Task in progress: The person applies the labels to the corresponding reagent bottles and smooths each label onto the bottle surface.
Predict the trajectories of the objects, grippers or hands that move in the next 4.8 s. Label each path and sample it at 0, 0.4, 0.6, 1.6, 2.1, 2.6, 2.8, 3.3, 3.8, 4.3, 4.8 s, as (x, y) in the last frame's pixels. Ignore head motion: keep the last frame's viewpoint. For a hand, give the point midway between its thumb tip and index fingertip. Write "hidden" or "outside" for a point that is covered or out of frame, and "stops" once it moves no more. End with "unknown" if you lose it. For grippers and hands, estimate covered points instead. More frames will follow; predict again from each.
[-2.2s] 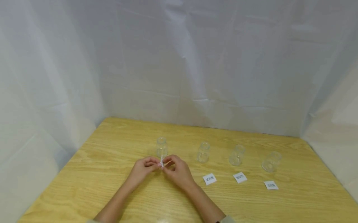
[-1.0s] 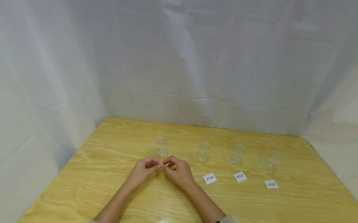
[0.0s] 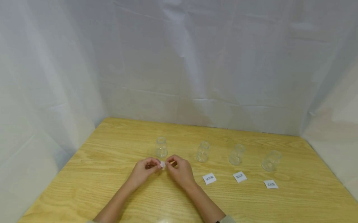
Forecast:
white printed label: (163, 165) (163, 164) (163, 163) (164, 162) (165, 162) (166, 161) (166, 161) (166, 161) (167, 158) stops
blank label backing paper: hidden hidden hidden (160, 164) (160, 165) (159, 164) (159, 165) (158, 164) (156, 165) (158, 170) (158, 172)
left hand: (157, 164) (157, 164) (156, 164) (155, 164) (154, 162) (153, 162) (152, 162) (151, 162) (148, 165) (150, 169) (150, 171)
right hand: (162, 161) (163, 160) (163, 160) (165, 159) (166, 159) (167, 158) (167, 158) (168, 158) stops

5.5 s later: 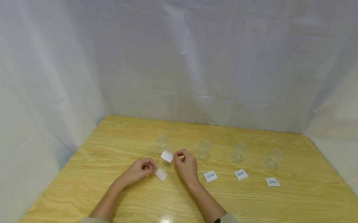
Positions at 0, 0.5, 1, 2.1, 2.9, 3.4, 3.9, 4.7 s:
left hand: (152, 168) (160, 161) (164, 159) (159, 156) (157, 155) (157, 154) (155, 153) (153, 150)

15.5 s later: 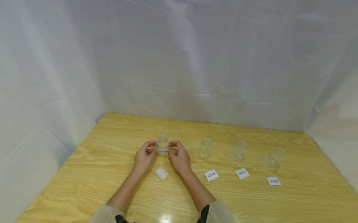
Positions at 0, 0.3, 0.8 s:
left hand: (154, 144) (153, 145) (146, 140)

